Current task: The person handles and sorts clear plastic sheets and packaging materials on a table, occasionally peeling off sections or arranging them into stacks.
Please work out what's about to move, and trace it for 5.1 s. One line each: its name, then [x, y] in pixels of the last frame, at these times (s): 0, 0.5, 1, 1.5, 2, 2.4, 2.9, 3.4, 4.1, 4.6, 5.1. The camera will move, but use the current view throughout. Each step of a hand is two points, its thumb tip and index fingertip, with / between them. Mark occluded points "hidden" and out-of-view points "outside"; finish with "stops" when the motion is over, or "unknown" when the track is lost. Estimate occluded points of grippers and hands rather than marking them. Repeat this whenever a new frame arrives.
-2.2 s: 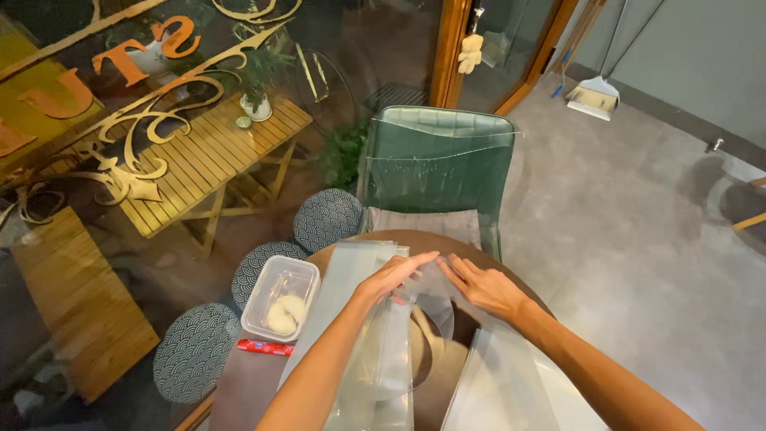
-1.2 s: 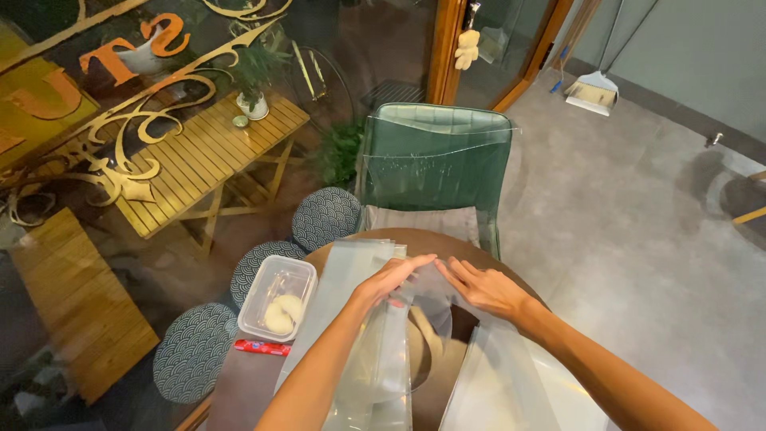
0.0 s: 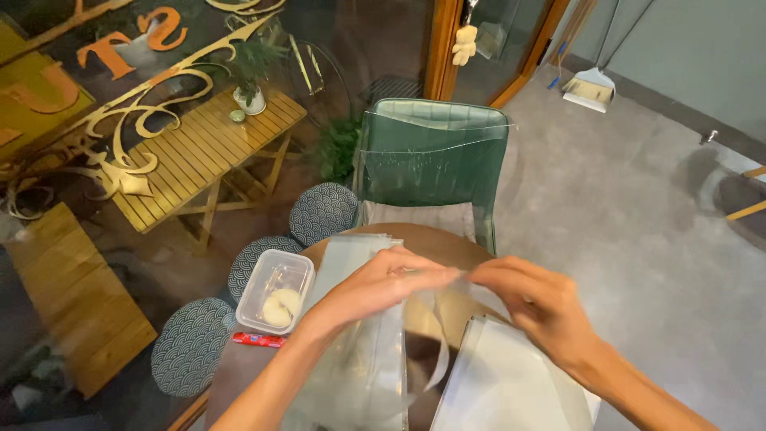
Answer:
clear plastic strip frame: [437, 335] outside outside hidden hidden hidden outside outside [484, 422] [406, 370] [409, 343]
left hand: [453, 274]/[463, 284] [466, 392]/[503, 337] unknown
right hand: [498, 283]/[471, 283] [598, 341]/[556, 364] unknown

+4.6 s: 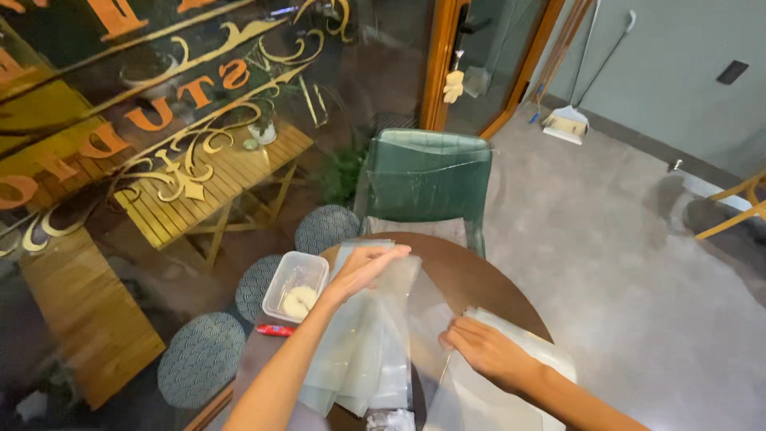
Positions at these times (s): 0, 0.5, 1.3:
clear plastic strip frame: [413, 323] [413, 312] [428, 287]
left hand: [406, 249]/[405, 265] [368, 243]/[369, 246] [331, 237]/[335, 239]
right hand: [456, 344]/[454, 352] [503, 354]/[497, 358] [521, 268]/[523, 246]

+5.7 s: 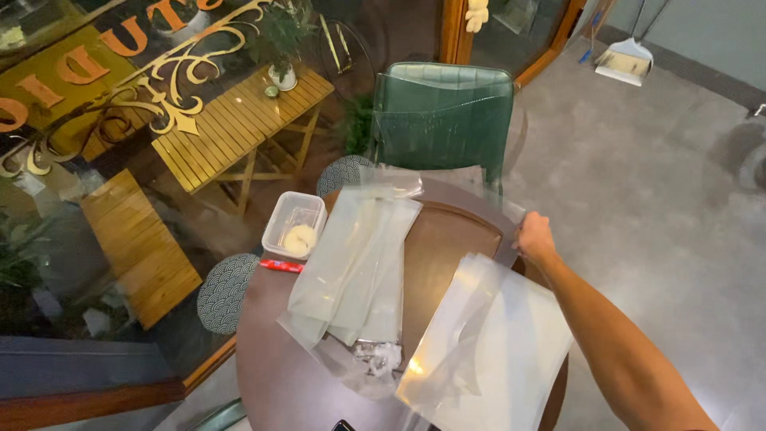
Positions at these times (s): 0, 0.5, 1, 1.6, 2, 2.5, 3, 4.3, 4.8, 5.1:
clear plastic strip frame: [419, 257] [421, 260] [419, 266] [420, 262] [417, 267] [412, 271] [408, 270] [405, 274] stops
crumpled wad of plastic film: [378, 357] [378, 357] [378, 357] [378, 357] [378, 357] [378, 357] [378, 357] [350, 366] [359, 368] [359, 362]
right hand: [520, 233]/[520, 237] [523, 233]/[522, 242] [465, 338]/[478, 335] [496, 371]/[477, 344] [503, 358]/[495, 353] [507, 359]/[497, 374] [491, 358]/[487, 364] [493, 394]/[492, 391] [493, 395]/[497, 395] [494, 399]/[499, 399]

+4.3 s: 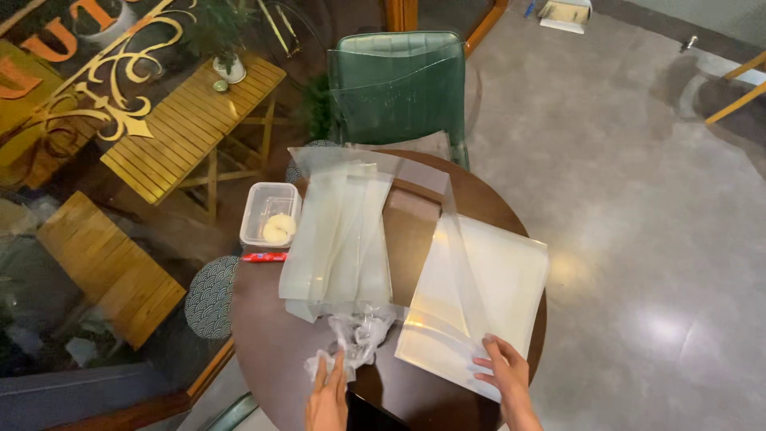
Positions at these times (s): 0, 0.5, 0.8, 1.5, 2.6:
clear plastic strip frame: [389, 245] [390, 248] [386, 250] [380, 249] [399, 261]
crumpled wad of plastic film: [352, 340] [360, 340] [360, 336] [287, 382] [287, 382]
left hand: [345, 377]/[340, 350] [385, 384]/[383, 373] [373, 358]/[358, 329] [300, 319]/[280, 311] [294, 333]/[293, 325]
right hand: [486, 338]/[486, 337] [486, 339]/[490, 339] [488, 342]/[492, 342] [486, 342]/[486, 344] [502, 344]/[503, 321]

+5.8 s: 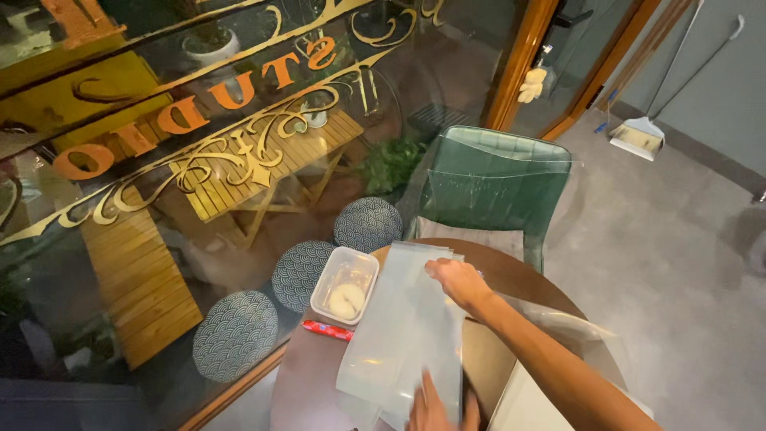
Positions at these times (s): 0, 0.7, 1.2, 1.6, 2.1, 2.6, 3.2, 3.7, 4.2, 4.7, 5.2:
clear plastic strip frame: [503, 335] [508, 330] [510, 330] [511, 330] [511, 361] [505, 366] [482, 334] [483, 348] [474, 351] [480, 353] [488, 346]
right hand: [434, 273]/[434, 275] [441, 275]/[435, 278] [450, 273]/[445, 277] [438, 278]/[446, 282] [447, 287]/[444, 278] [588, 325]/[594, 305] [583, 294]/[578, 283] [590, 380]/[601, 368] outside outside outside

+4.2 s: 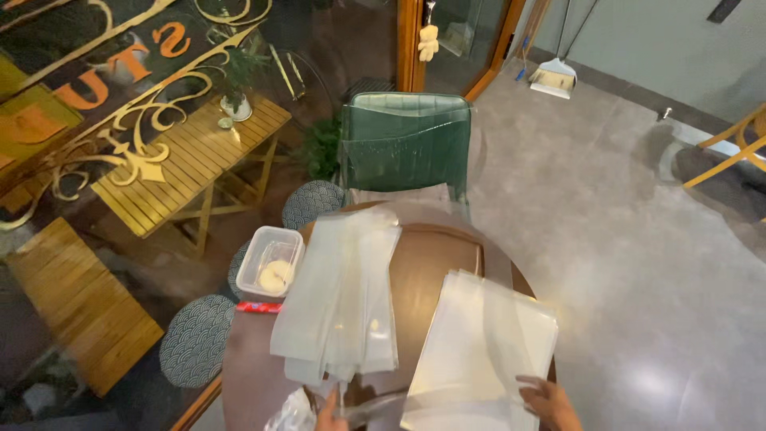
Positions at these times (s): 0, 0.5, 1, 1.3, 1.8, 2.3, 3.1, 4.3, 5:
left hand: [340, 417]/[339, 379] [331, 406]/[329, 376] [346, 393]/[325, 387] [327, 406]/[307, 386] [232, 394]/[249, 385] [340, 253]/[332, 224] [345, 233]/[359, 226] [353, 221]/[367, 221] [364, 228]/[374, 227]
right hand: [519, 388]/[516, 377] [527, 398]/[521, 386] [530, 398]/[530, 393] [533, 405]/[533, 398] [591, 425]/[575, 415] [517, 263]/[526, 232] [508, 232]/[499, 225] [509, 233]/[494, 228] [509, 240]/[489, 228]

